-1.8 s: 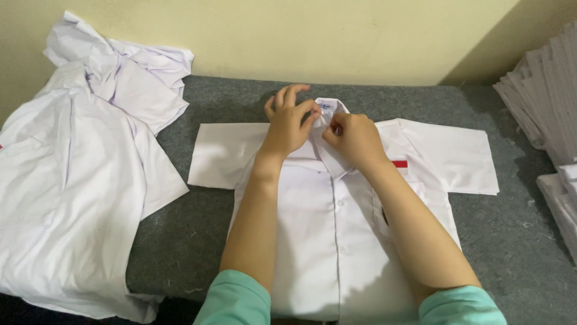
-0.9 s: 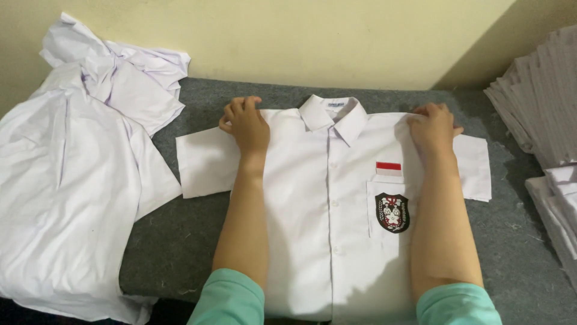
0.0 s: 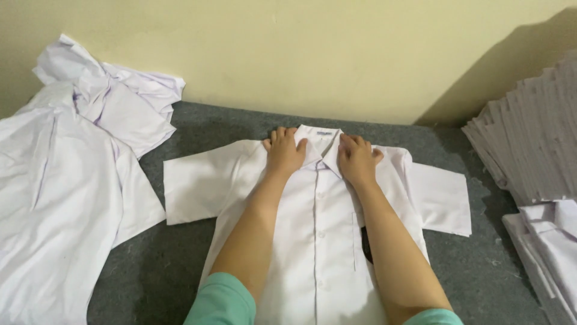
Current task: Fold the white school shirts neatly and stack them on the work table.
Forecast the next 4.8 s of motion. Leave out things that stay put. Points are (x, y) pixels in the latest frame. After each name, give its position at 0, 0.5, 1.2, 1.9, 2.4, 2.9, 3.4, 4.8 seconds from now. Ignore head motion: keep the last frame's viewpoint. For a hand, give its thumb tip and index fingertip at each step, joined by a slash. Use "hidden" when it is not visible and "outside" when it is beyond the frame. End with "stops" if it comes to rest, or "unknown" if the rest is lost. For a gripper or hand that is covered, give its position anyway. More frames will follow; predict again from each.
white short-sleeved school shirt with badge: (318, 242) (320, 237) (322, 237) (321, 234) (322, 232) (322, 234) (323, 234) (320, 228)
left hand: (306, 140)/(295, 133) (299, 122)/(301, 121) (301, 121)/(307, 125) (311, 116)/(311, 115) (307, 117)/(312, 114) (307, 117)/(312, 118) (281, 136)/(274, 139) (322, 164)/(312, 143)
right hand: (341, 147)/(343, 137) (353, 128)/(351, 131) (354, 124)/(350, 125) (351, 118)/(349, 118) (354, 119)/(354, 121) (353, 120)/(352, 125) (375, 141)/(380, 140) (326, 162)/(343, 145)

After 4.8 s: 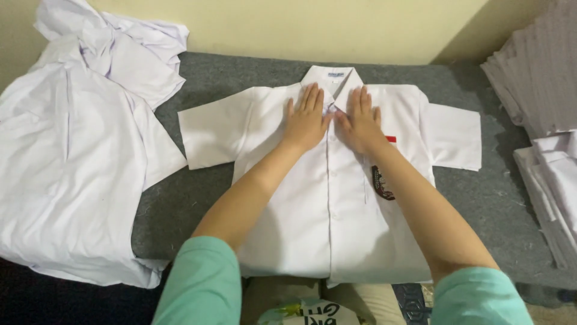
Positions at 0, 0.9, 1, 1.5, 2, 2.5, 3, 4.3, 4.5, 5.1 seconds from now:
white short-sleeved school shirt with badge: (331, 179) (323, 182) (324, 183) (315, 194) (306, 193) (302, 188) (306, 184) (314, 183) stops
left hand: (332, 113)/(321, 92) (331, 221)/(338, 203) (336, 212)/(342, 193) (385, 172)/(381, 151) (396, 142)/(394, 123) (385, 125)/(374, 107) (394, 135)/(392, 118) (200, 130)/(186, 115) (238, 128)/(231, 114) (246, 128)/(243, 113)
right hand: (337, 111)/(355, 92) (331, 222)/(331, 195) (333, 231)/(325, 204) (443, 155)/(462, 153) (443, 136)/(450, 126) (453, 132)/(471, 124) (409, 128)/(418, 116) (334, 141)/(350, 125) (333, 141)/(349, 126) (335, 141)/(341, 127)

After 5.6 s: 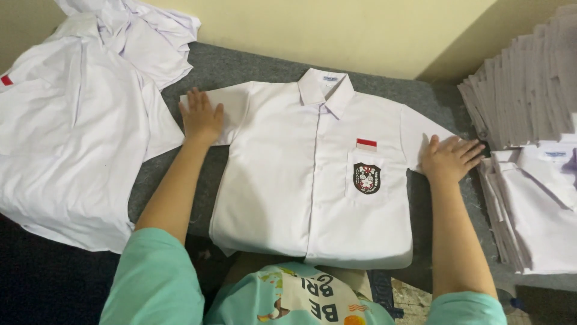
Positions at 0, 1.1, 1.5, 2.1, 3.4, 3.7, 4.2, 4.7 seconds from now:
white short-sleeved school shirt with badge: (316, 173) (325, 171) (325, 167) (325, 173) (327, 171) (313, 169) (314, 104) (298, 132)
left hand: (220, 104)/(202, 92) (313, 229)/(320, 202) (327, 205)/(329, 184) (235, 187)/(223, 162) (287, 90)/(266, 90) (249, 80)/(230, 86) (146, 37)/(151, 41) (195, 148)/(189, 154)
right hand: (437, 136)/(460, 137) (323, 250)/(325, 208) (328, 206)/(336, 179) (410, 214)/(433, 195) (392, 265)/(415, 281) (435, 273)/(424, 268) (527, 50)/(571, 33) (391, 206)/(378, 193)

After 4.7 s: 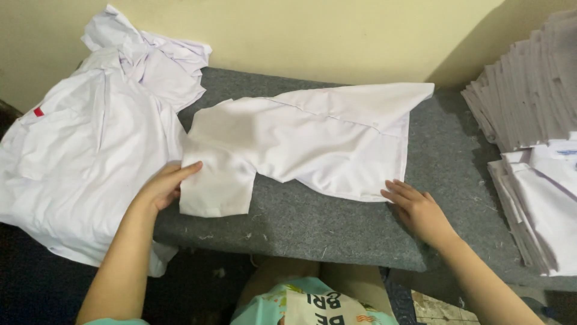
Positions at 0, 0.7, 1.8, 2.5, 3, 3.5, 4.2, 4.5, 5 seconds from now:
white short-sleeved school shirt with badge: (302, 140) (339, 138) (318, 171) (314, 170) (310, 167) (313, 171) (314, 133) (318, 132) (321, 136)
left hand: (205, 159)/(200, 166) (219, 74)/(236, 86) (206, 265)/(193, 304) (243, 100)/(227, 100) (240, 80)/(231, 91) (241, 60)/(233, 71) (285, 126)/(273, 105) (256, 153)/(250, 134) (311, 170)/(311, 154)
right hand: (397, 207)/(383, 195) (474, 120)/(460, 136) (477, 262)/(467, 247) (397, 116)/(396, 119) (438, 114)/(441, 126) (427, 99)/(435, 98) (376, 128)/(385, 114) (428, 138)/(435, 127) (317, 177)/(317, 157)

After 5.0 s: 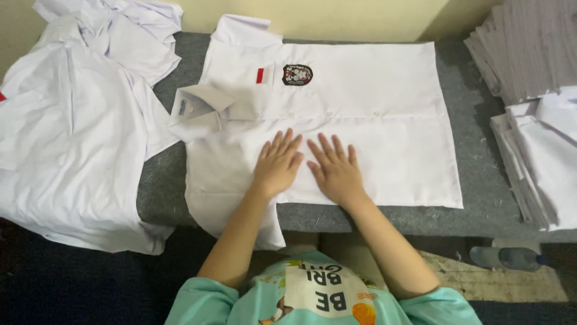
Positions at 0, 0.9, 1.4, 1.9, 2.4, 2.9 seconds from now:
white short-sleeved school shirt with badge: (311, 118) (306, 122) (297, 129) (294, 131) stops
left hand: (302, 157)/(301, 138) (261, 154)/(253, 139) (186, 166)/(174, 163) (171, 160)/(174, 160) (166, 170)/(158, 165) (170, 185)/(165, 189)
right hand: (309, 164)/(308, 142) (358, 148)/(364, 131) (443, 171)/(448, 163) (442, 179)/(449, 187) (436, 189)/(446, 202) (435, 191)/(445, 189)

